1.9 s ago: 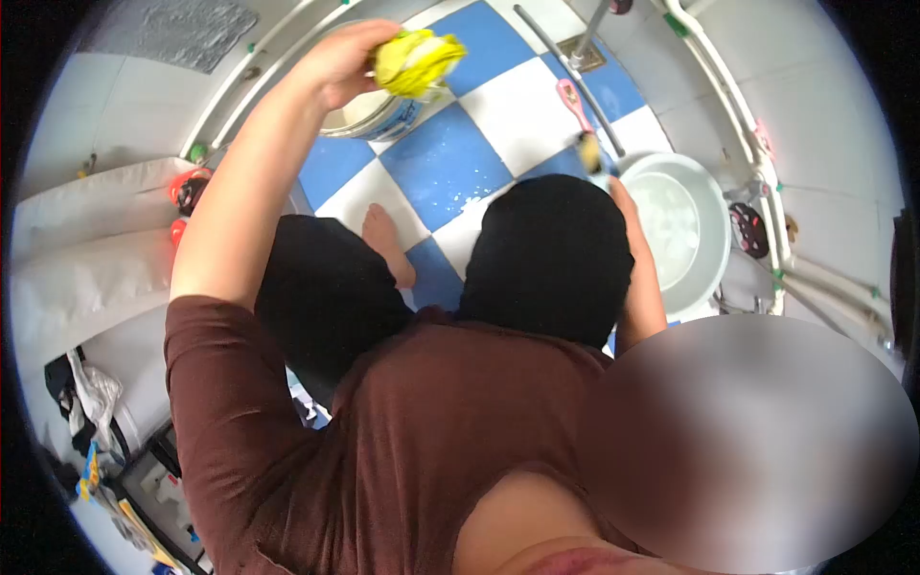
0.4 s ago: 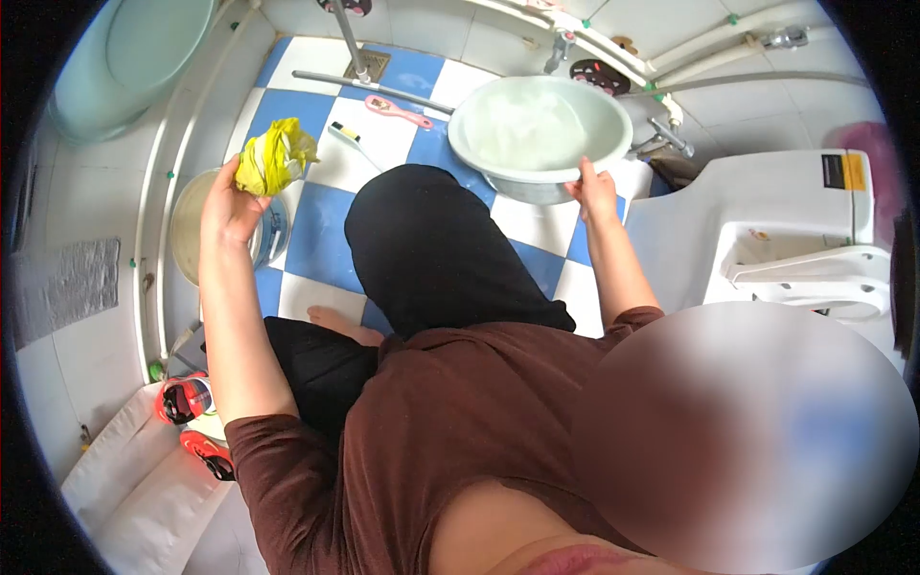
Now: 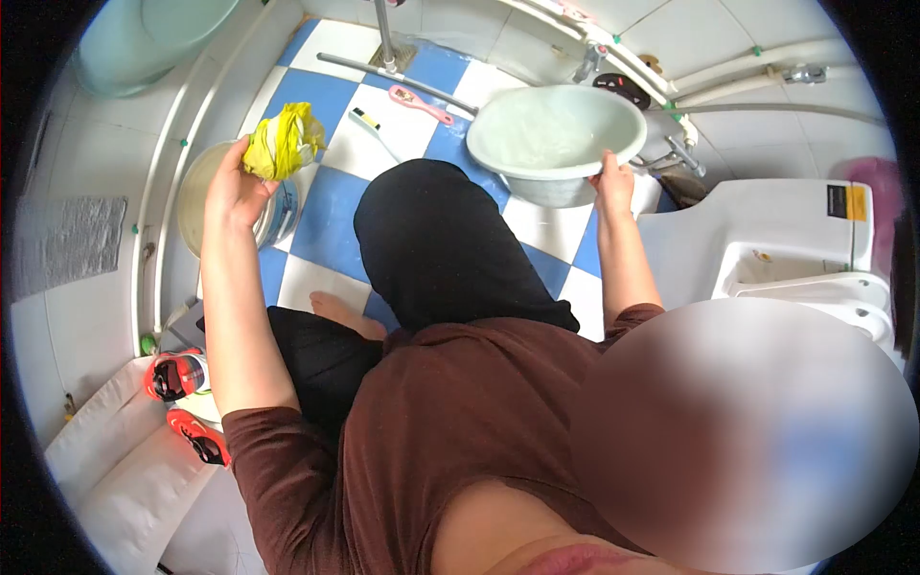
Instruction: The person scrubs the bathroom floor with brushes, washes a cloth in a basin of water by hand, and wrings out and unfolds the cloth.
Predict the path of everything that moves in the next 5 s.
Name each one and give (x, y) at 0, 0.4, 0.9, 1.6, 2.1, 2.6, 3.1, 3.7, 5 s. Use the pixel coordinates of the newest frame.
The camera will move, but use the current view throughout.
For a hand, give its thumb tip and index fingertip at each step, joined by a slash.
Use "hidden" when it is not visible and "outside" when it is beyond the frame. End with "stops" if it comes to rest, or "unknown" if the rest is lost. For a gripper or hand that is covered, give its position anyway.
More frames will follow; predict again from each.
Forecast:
yellow-green cloth: (283, 141) (279, 152) (302, 137) (345, 115) (566, 43) (627, 134) (598, 172) hidden (560, 180)
pale green plastic basin: (555, 142) (567, 160) (588, 157) (563, 161) (573, 171) stops
left hand: (246, 138)/(264, 131) (241, 147)/(260, 144) (270, 131)/(287, 129) (310, 102)/(331, 100) (550, 10)/(564, 21) (619, 106)/(625, 112) (620, 117)/(618, 117) (623, 109)/(626, 113) (506, 78)/(498, 82)
right hand: (607, 151)/(600, 153) (620, 143)/(613, 150) (609, 142)/(622, 150) (651, 179)/(678, 175) (830, 73)/(826, 71) (666, 153)/(654, 141) (619, 138)/(615, 134) (634, 129)/(619, 122) (560, 177)/(556, 182)

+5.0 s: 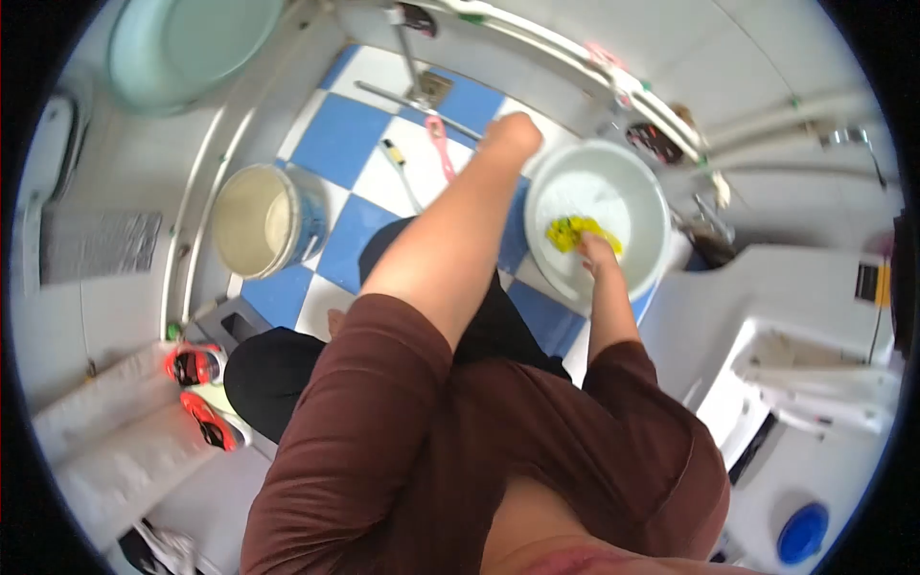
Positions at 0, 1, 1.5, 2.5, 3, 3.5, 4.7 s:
yellow-green cloth: (581, 234) (573, 251) (570, 254) (584, 235) (576, 219) (582, 232) (565, 211)
left hand: (526, 128)/(519, 132) (387, 264)/(384, 262) (381, 264)/(379, 261) (410, 287)/(410, 285) (402, 288)/(402, 288) (410, 278)/(411, 277) (394, 281)/(394, 283)
right hand: (581, 231)/(578, 234) (569, 185)/(570, 183) (555, 221)/(559, 207) (563, 235)/(567, 226) (594, 211)/(597, 205) (590, 244)/(595, 247) (563, 238)/(568, 228)

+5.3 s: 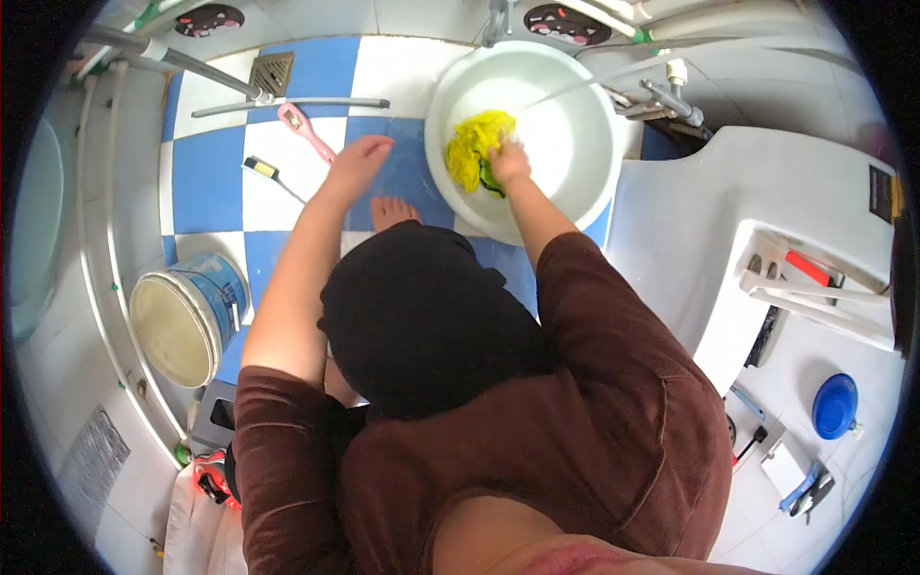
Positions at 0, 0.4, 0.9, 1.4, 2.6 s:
yellow-green cloth: (479, 149) (494, 133) (464, 145) (465, 136) (465, 136)
left hand: (388, 149)/(388, 142) (432, 159)/(442, 146) (400, 117)/(398, 101) (595, 114)/(588, 114) (555, 98)/(548, 100)
right hand: (490, 147)/(500, 135) (525, 140)/(531, 147) (498, 158)/(501, 154) (602, 130)/(590, 123) (571, 154)/(565, 143)

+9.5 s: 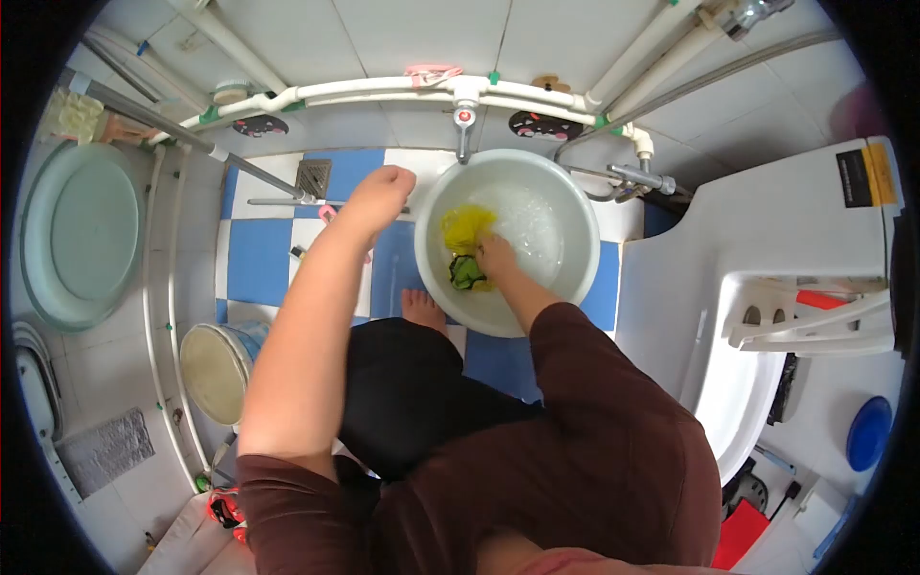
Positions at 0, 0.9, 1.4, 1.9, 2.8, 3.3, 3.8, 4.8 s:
yellow-green cloth: (467, 247) (455, 224) (456, 217) (459, 213) (440, 226) (432, 229) (426, 218) (444, 222)
left hand: (411, 178)/(415, 185) (439, 235)/(435, 232) (425, 219)/(426, 219) (430, 220)/(430, 224) (434, 223)/(445, 220) (424, 222)/(434, 222) (421, 227)/(433, 226) (431, 234)/(427, 228)
right hand: (483, 249)/(485, 233) (479, 225)/(485, 217) (490, 215)/(501, 201) (479, 212)/(490, 199) (436, 222)/(439, 219) (432, 226)/(436, 224) (426, 238)/(433, 239) (464, 213)/(470, 210)

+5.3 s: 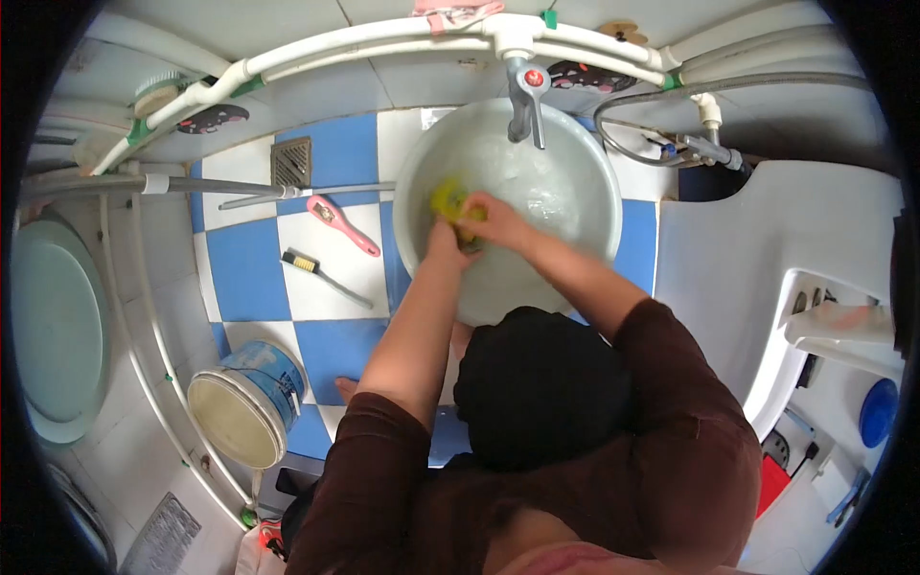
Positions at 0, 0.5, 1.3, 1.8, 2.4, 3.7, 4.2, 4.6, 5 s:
yellow-green cloth: (456, 208) (464, 205) (464, 228) (455, 225) (464, 224) (462, 210) (480, 197) (464, 225) (519, 227)
left hand: (455, 213)/(460, 212) (444, 216)/(454, 217) (442, 211)/(454, 209) (443, 207)/(454, 205) (446, 214)/(452, 208) (442, 207)/(457, 203) (458, 233)/(456, 237) (461, 222)/(471, 228) (500, 214)/(518, 225)
right hand: (466, 220)/(470, 209) (480, 220)/(477, 200) (471, 214)/(475, 207) (459, 224)/(459, 213) (470, 212)/(474, 206) (459, 244)/(463, 246) (517, 217)/(527, 210) (488, 280)/(482, 262) (526, 197)/(501, 199)

